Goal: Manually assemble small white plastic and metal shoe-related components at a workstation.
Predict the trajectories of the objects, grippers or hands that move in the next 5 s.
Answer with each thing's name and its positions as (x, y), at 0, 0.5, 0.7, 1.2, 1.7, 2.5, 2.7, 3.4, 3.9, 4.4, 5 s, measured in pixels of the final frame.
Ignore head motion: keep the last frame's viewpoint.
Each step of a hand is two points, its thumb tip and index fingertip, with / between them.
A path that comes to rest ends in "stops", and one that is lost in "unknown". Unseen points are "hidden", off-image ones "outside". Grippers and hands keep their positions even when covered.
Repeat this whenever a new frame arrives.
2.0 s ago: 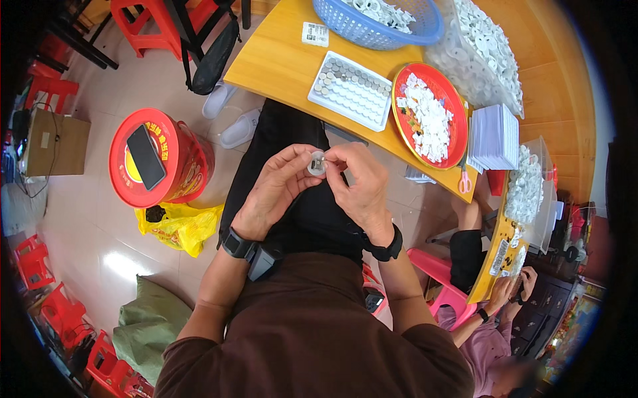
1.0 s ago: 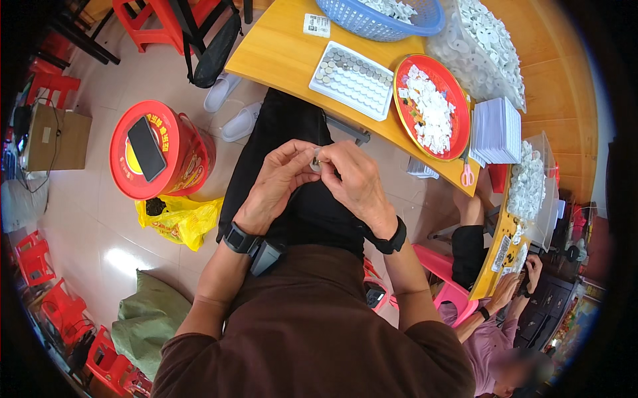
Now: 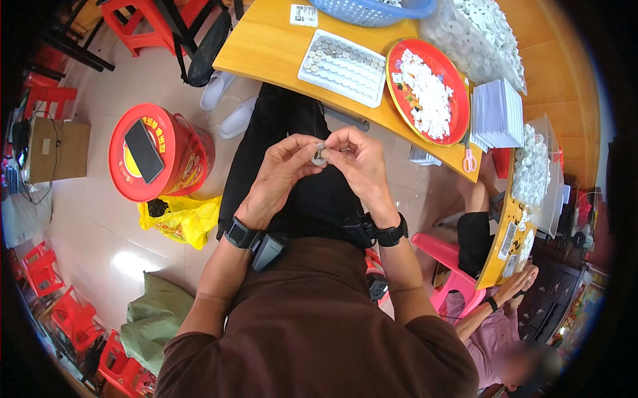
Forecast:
round white plastic LED housing: (319, 155) (321, 155) (319, 158) (332, 151) (343, 150) (341, 152) (340, 151) (342, 151) (327, 153) (316, 163) (319, 165)
small white plastic cover: hidden hidden hidden hidden hidden (423, 108) (424, 108) (419, 111) (384, 127) (318, 162) (320, 164)
left hand: (311, 145)/(320, 145) (312, 145)/(321, 144) (310, 149)/(318, 148) (327, 143)/(336, 143) (331, 140)/(341, 137) (329, 143)/(338, 140) (328, 142)/(337, 139) (329, 141)/(338, 140) (313, 141)/(327, 140) (307, 149)/(319, 145) (311, 149)/(323, 147)
right hand: (325, 152)/(326, 146) (326, 151)/(329, 146) (322, 152)/(325, 149) (331, 149)/(340, 144) (427, 117)/(430, 111) (427, 114)/(429, 109) (427, 111)/(428, 110) (425, 115)/(424, 108) (392, 131)/(392, 122) (329, 160)/(326, 152) (329, 160)/(328, 153)

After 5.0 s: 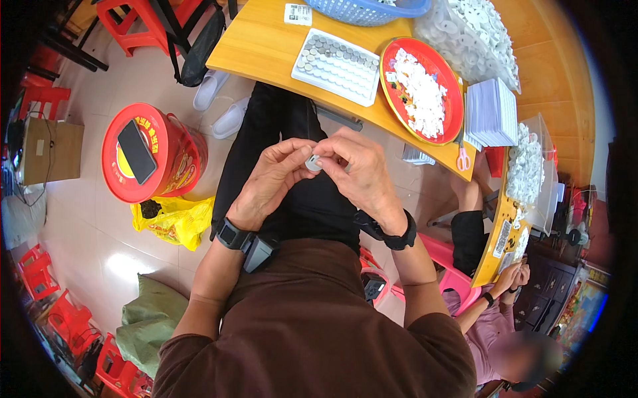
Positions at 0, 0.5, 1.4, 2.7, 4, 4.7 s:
round white plastic LED housing: (313, 163) (322, 161) (315, 162) (329, 171) (342, 132) (391, 89)
left hand: (306, 148)/(317, 146) (317, 157)/(323, 150) (317, 158)/(319, 154) (321, 177)/(330, 160) (331, 137)/(335, 128) (363, 91)/(362, 79)
right hand: (324, 159)/(323, 152) (331, 166)/(338, 152) (321, 161)/(327, 160) (334, 175)/(333, 164) (348, 140)/(354, 134) (401, 98)/(406, 93)

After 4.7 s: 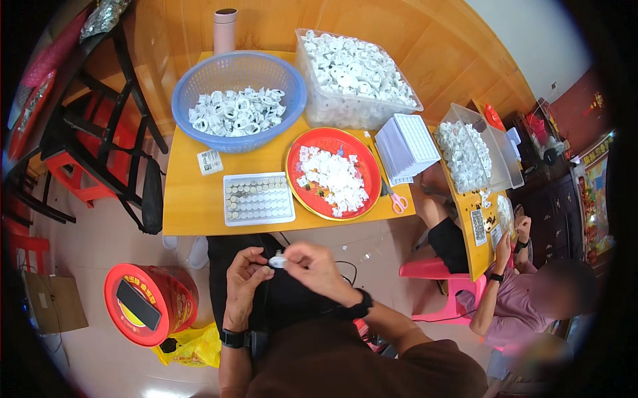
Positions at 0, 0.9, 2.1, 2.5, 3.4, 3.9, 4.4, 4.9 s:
round white plastic LED housing: hidden hidden (215, 134) (230, 274) (236, 273) (234, 275) (230, 276) (230, 280)
silver button cell battery: hidden hidden hidden hidden hidden (259, 204) (255, 221) (230, 279)
left hand: (265, 266)/(261, 255) (236, 252)/(243, 248) (217, 271)/(226, 265) (211, 276)/(226, 267) (230, 274)/(234, 263) (226, 276)/(232, 265) (220, 276)/(228, 265) (223, 281)/(225, 270)
right hand: (287, 261)/(288, 258) (393, 52)/(390, 50) (219, 137)/(216, 132) (235, 265)/(228, 259) (266, 199)/(264, 194) (264, 211)/(262, 207) (259, 222)/(257, 218) (236, 279)/(233, 277)

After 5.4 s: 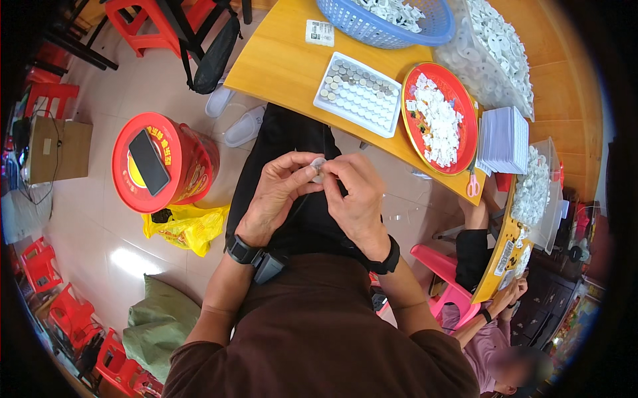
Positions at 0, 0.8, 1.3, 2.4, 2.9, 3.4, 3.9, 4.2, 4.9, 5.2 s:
round white plastic LED housing: (318, 170) (323, 172) (327, 173) (327, 171) (333, 174) (325, 170) (315, 171) (318, 178) (321, 175) (326, 175)
silver button cell battery: hidden hidden hidden hidden hidden (382, 96) (325, 170) (323, 179) (323, 176) (327, 176)
left hand: (311, 168)/(318, 156) (316, 169)/(324, 158) (318, 170)/(328, 160) (316, 164)/(328, 157) (320, 168)/(333, 159) (313, 164)/(325, 157) (300, 164)/(315, 158) (306, 170)/(320, 162) (313, 168)/(322, 160) (320, 170)/(329, 164)
right hand: (327, 170)/(328, 166) (333, 174)/(336, 168) (335, 179)/(340, 179) (346, 189)/(339, 172) (409, 98)/(409, 96) (386, 99)/(387, 97) (335, 169)/(334, 166) (331, 181)/(331, 175) (333, 176)/(332, 170) (334, 176)/(335, 172)

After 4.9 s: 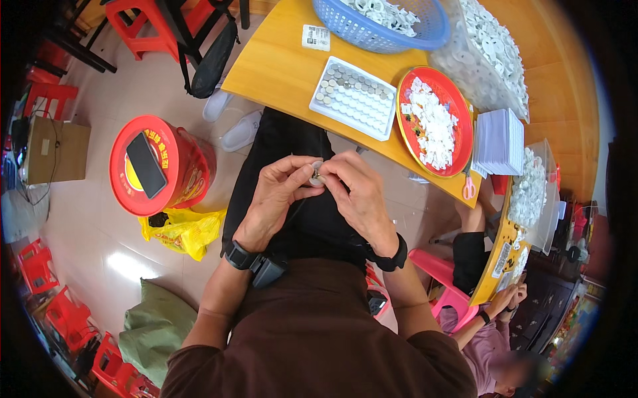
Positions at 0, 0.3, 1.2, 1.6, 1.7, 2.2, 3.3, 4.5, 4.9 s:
round white plastic LED housing: (316, 174) (322, 175) (326, 179) (330, 175) (336, 176) (358, 171) (349, 173) (345, 173) (329, 174)
small white plastic cover: hidden hidden hidden hidden hidden hidden (442, 145) (427, 138) (440, 138)
left hand: (308, 168)/(317, 160) (315, 169)/(324, 164) (318, 175)/(327, 169) (322, 171)/(332, 164) (328, 170)/(338, 164) (346, 162)/(357, 157) (336, 163)/(348, 159) (334, 164)/(344, 161) (317, 165)/(331, 162)
right hand: (328, 175)/(327, 170) (329, 176)/(330, 171) (327, 177)/(334, 167) (332, 175)/(340, 163) (336, 173)/(345, 162) (433, 148)/(432, 145) (444, 149)/(444, 141) (429, 141)/(434, 140) (442, 140)/(442, 138)

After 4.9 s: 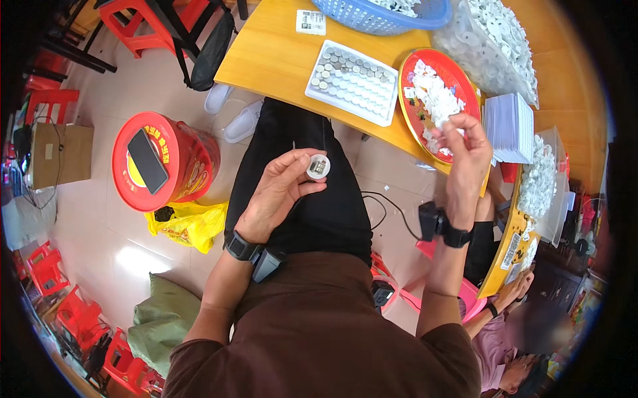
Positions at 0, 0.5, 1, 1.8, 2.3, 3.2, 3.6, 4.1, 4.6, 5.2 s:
round white plastic LED housing: (318, 166) (324, 175) (328, 176) (332, 178) (324, 173) (310, 172) (322, 168) (341, 164) (350, 154) (370, 151)
small white plastic cover: (442, 122) (326, 178) (329, 177) (326, 174) (324, 172) hidden hidden hidden hidden hidden
left hand: (304, 157)/(321, 153) (312, 164)/(327, 160) (320, 163)/(332, 159) (326, 169)/(336, 163) (321, 169)/(327, 162) (308, 166)/(310, 161) (314, 174)/(321, 156) (331, 168)/(340, 152) (341, 161)/(346, 145) (362, 156)/(367, 144)
right hand: (444, 126)/(444, 123) (338, 177)/(333, 168) (341, 174)/(337, 167) (341, 175)/(337, 167) (330, 176)/(331, 167) (314, 168)/(316, 165) (326, 173)/(326, 160) (342, 169)/(343, 157) (352, 163)/(360, 155) (377, 160)/(387, 152)

